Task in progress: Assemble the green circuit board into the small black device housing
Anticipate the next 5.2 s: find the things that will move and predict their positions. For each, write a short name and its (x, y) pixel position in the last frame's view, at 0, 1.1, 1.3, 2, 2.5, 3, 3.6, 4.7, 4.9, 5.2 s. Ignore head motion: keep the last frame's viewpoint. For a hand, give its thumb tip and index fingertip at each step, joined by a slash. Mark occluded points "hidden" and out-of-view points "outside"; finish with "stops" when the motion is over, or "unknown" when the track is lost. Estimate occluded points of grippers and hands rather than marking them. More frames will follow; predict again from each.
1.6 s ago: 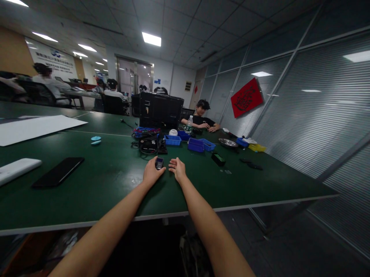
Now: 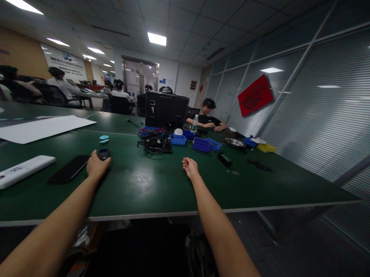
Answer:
small black device housing: (103, 155) (108, 155) (113, 155) (160, 160) (172, 161) (173, 162) (200, 158) (205, 153) (192, 155) (183, 165)
left hand: (111, 157)/(96, 151) (113, 158)/(107, 157) (118, 159)/(112, 157) (163, 165)/(156, 158) (174, 172)/(166, 157) (171, 174)/(169, 157) (167, 167)/(165, 158) (167, 167)/(167, 160) (167, 166)/(167, 160) (170, 167)/(168, 157)
right hand: (186, 157)/(185, 159) (185, 158)/(185, 159) (185, 159)/(185, 159) (184, 158)/(183, 159) (169, 164)/(174, 156) (172, 167)/(176, 157) (199, 163)/(206, 158) (203, 157)/(209, 155) (196, 156)/(196, 156) (194, 158)/(189, 165)

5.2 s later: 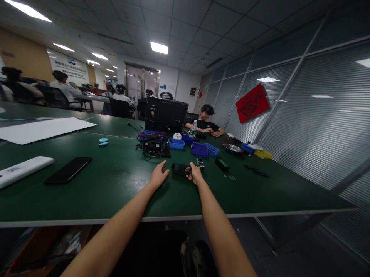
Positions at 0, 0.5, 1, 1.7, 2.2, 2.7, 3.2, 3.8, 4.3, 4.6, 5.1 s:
small black device housing: (180, 169) (179, 171) (177, 173) (177, 173) (177, 174) (176, 172) (176, 174) (178, 172) (194, 167) (188, 165) (184, 165)
green circuit board: (200, 164) (200, 164) (199, 163) (190, 163) (187, 166) (179, 163) (177, 167) (179, 168) (195, 164) (185, 165) hidden
left hand: (168, 170)/(166, 161) (168, 168)/(166, 162) (173, 174)/(174, 168) (172, 175)/(172, 165) (172, 177)/(170, 166) (172, 177)/(170, 167) (172, 176)/(170, 166) (169, 175)/(169, 165) stops
right hand: (191, 162)/(187, 169) (181, 171)/(181, 166) (201, 162)/(204, 166) (192, 167)/(195, 165) (188, 169)/(192, 165) (184, 167)/(184, 161) (181, 170)/(181, 164) (181, 172)/(183, 166) (197, 166)/(199, 166) (189, 170)/(193, 164) (187, 170)/(188, 163)

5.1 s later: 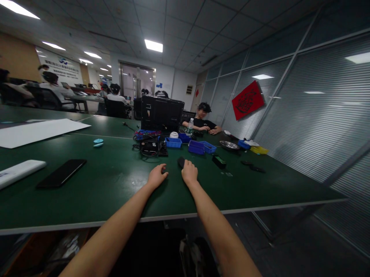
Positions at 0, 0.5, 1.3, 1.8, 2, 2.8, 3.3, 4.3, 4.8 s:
small black device housing: (182, 163) (178, 167) (164, 167) (159, 165) (146, 163) (95, 159) (121, 160) (169, 167) (188, 161)
left hand: (167, 173)/(166, 165) (166, 173)/(166, 165) (166, 172)/(165, 162) (160, 170)/(159, 161) (147, 168)/(145, 159) (98, 161)/(86, 158) (123, 164)/(116, 160) (165, 179)/(164, 163) (164, 177)/(164, 163)
right hand: (185, 168)/(185, 162) (183, 163)/(185, 163) (172, 166)/(170, 171) (175, 166)/(174, 169) (175, 167)/(174, 168) (175, 167)/(174, 168) (175, 167)/(174, 168) (169, 172)/(173, 162) (187, 166)/(191, 163)

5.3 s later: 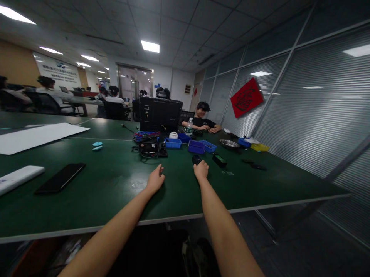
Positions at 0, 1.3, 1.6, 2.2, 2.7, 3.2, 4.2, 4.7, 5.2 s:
small black device housing: (197, 161) (189, 162) (190, 161) (176, 164) (173, 169) (173, 174) stops
green circuit board: hidden hidden hidden (190, 161) (190, 161) (189, 160) (181, 165) stops
left hand: (162, 175)/(162, 164) (163, 175)/(162, 164) (163, 175)/(162, 164) (163, 174)/(163, 164) (165, 173)/(163, 164) (166, 171)/(164, 164) (167, 173)/(168, 167) (167, 174)/(168, 168) (170, 176)/(166, 162)
right hand: (197, 165)/(202, 162) (188, 167)/(195, 165) (188, 165)/(195, 165) (180, 164)/(183, 161) (177, 169)/(179, 165) (186, 162)/(186, 168) (183, 166)/(187, 165) (185, 168)/(188, 163) (182, 167)/(186, 162)

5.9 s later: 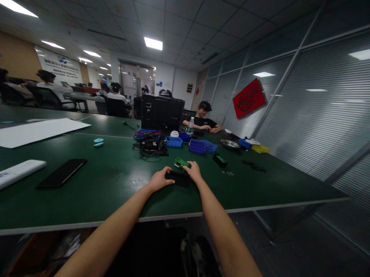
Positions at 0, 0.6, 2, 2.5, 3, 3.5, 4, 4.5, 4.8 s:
small black device housing: (177, 178) (173, 174) (172, 173) (187, 161) (183, 166) (172, 166) (164, 166) (134, 160) (106, 159)
green circuit board: (182, 163) (176, 166) (172, 170) hidden hidden hidden hidden hidden hidden
left hand: (173, 182)/(172, 171) (170, 177)/(167, 168) (164, 175)/(168, 165) (165, 173)/(163, 162) (165, 173)/(163, 162) (166, 169)/(162, 161) (166, 173)/(162, 160) (138, 165)/(130, 157) (110, 163)/(100, 159)
right hand: (185, 166)/(186, 162) (182, 168)/(180, 163) (179, 173)/(177, 168) (190, 166)/(189, 158) (184, 162)/(186, 158) (179, 164)/(176, 162) (182, 162)/(179, 166) stops

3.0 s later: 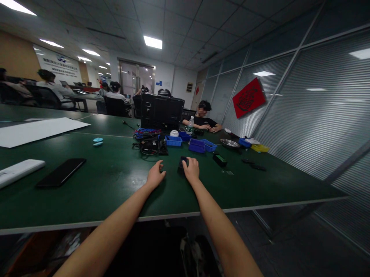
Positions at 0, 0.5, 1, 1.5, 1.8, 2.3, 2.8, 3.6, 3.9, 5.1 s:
small black device housing: (183, 165) (172, 166) (163, 165) (134, 160) (106, 158) (108, 159) (151, 164) (178, 163) (194, 161) (174, 171)
left hand: (164, 172)/(162, 161) (166, 168)/(162, 160) (165, 172)/(162, 160) (137, 165)/(130, 157) (109, 163)/(100, 159) (111, 164)/(102, 161) (152, 170)/(147, 164) (168, 174)/(169, 165) (168, 174)/(170, 165) (167, 171)/(166, 162)
right hand: (184, 161)/(186, 157) (178, 164)/(176, 162) (181, 162)/(179, 166) (184, 164)/(182, 166) (183, 164)/(182, 166) (183, 164)/(182, 166) (183, 165)/(181, 166) (177, 167)/(181, 162) (192, 164)/(197, 163) (178, 173)/(178, 160)

